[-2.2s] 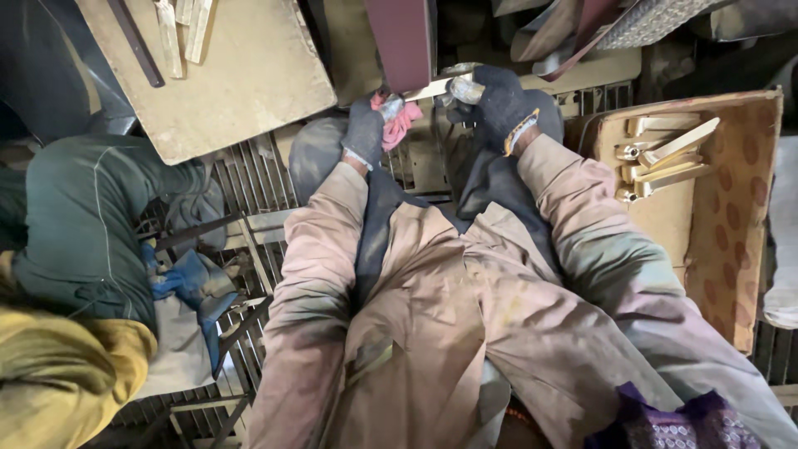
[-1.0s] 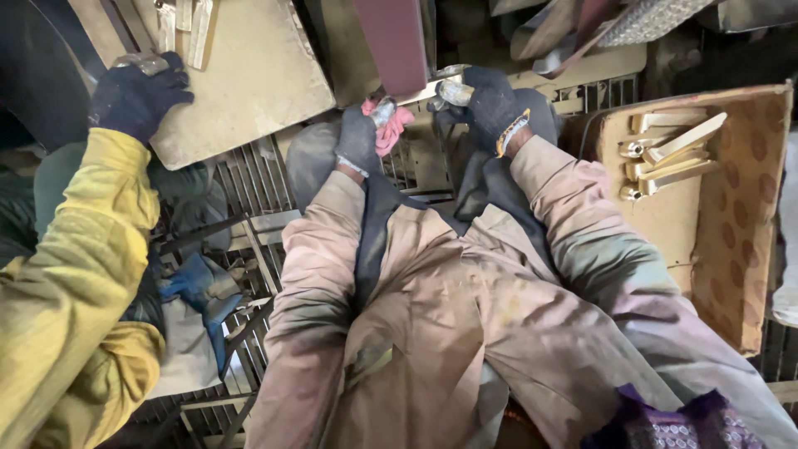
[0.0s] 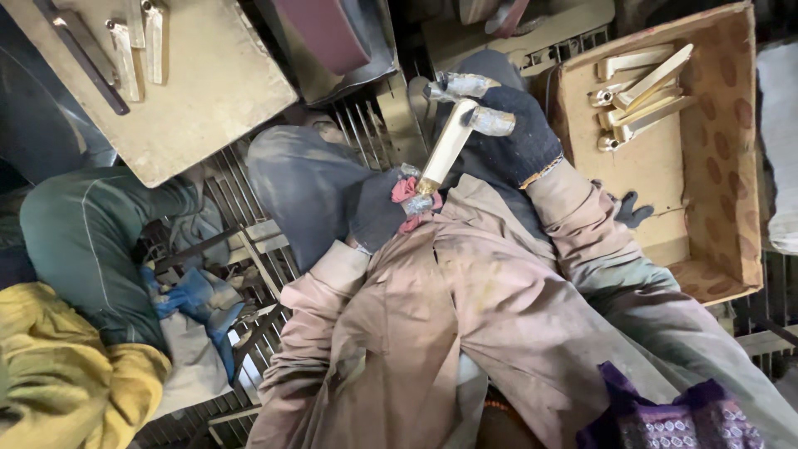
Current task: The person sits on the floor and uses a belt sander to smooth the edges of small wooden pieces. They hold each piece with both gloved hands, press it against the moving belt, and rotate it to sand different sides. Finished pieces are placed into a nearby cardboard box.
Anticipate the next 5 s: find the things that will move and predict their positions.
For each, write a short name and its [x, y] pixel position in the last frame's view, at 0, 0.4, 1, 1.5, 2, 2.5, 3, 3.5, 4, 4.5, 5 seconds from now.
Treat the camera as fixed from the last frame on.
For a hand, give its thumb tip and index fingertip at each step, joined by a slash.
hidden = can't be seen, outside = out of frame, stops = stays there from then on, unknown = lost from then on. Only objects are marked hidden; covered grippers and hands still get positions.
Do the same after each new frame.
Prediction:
pale gold handle piece: [448, 145] [442, 147] [435, 148] [394, 147] [351, 98] [348, 97] [397, 135] [437, 144] [492, 141] [643, 126] [643, 128]
left hand: [425, 198]/[424, 190] [413, 197]/[415, 186] [398, 191]/[400, 184] [349, 173]/[358, 178] [304, 128]/[305, 130] [303, 121]/[307, 124] [366, 169]/[373, 167] [403, 193]/[406, 183] [413, 185]/[427, 185] [408, 176]/[429, 190] [398, 186]/[411, 191]
right hand: [464, 117]/[454, 90] [460, 131]/[448, 97] [467, 148]/[448, 105] [429, 150]/[407, 128] [368, 94]/[373, 86] [356, 80]/[356, 83] [415, 118]/[418, 94] [463, 129]/[439, 103] [547, 112]/[519, 84] [706, 110]/[701, 87] [678, 109]/[693, 79]

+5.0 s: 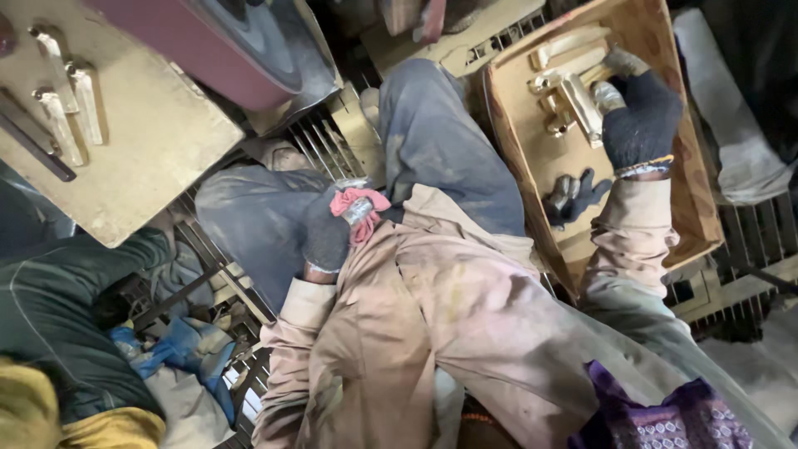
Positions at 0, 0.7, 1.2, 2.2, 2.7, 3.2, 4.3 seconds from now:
pale gold handle piece: [581, 110] [578, 86] stops
pale gold handle piece: [86, 102] [86, 102] [86, 102] [148, 146] [258, 205] [343, 201] [338, 172]
left hand: [357, 198]/[372, 201] [299, 172]/[305, 174] [131, 142]/[116, 134] [154, 173]/[155, 168] [234, 253]/[256, 240] [295, 211]/[305, 197] [306, 192]/[306, 187]
right hand: [602, 90]/[611, 59] [388, 117]/[371, 91] [355, 93]/[344, 80] [350, 92]/[340, 78] [356, 131]/[346, 108] [387, 198]/[356, 167] [374, 178]/[353, 153]

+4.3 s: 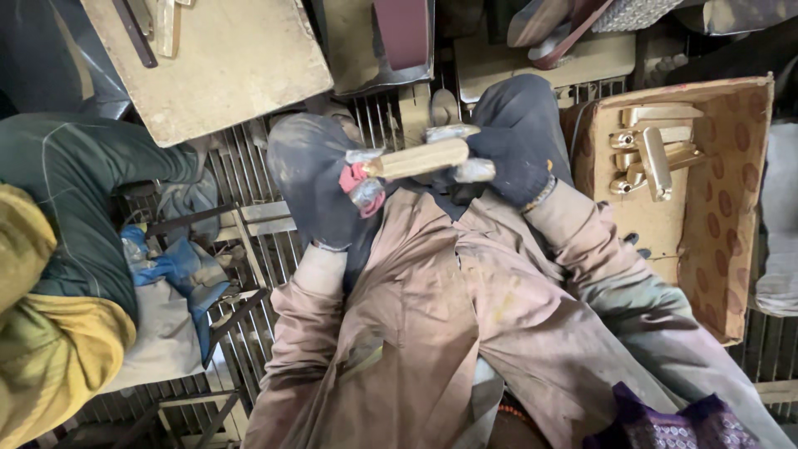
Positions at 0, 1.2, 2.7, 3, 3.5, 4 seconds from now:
pale gold handle piece: [418, 160] [385, 76] [418, 73] [426, 118] [386, 96] [377, 78]
left hand: [366, 168]/[366, 163] [349, 90]/[347, 89] [379, 83]/[379, 80] [383, 137]/[386, 131] [335, 113]/[341, 109] [339, 89]/[340, 93]
right hand: [458, 177]/[442, 147] [409, 69]/[405, 75] [439, 70]/[433, 74] [452, 135]/[443, 126] [416, 109]/[414, 98] [397, 78]/[395, 84]

